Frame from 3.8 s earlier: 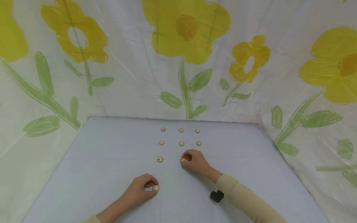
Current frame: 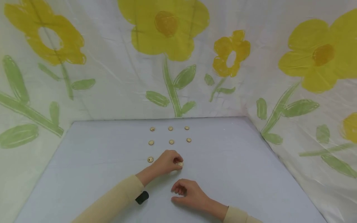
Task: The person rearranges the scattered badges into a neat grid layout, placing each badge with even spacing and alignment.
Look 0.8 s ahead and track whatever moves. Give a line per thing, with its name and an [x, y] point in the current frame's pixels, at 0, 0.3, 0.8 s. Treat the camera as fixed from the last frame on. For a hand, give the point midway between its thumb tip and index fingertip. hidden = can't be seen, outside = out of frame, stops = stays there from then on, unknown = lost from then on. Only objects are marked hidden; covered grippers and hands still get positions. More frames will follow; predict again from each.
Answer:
round cream badge: [181, 164] [189, 159] [193, 157]
left hand: [180, 164] [187, 159] [191, 158]

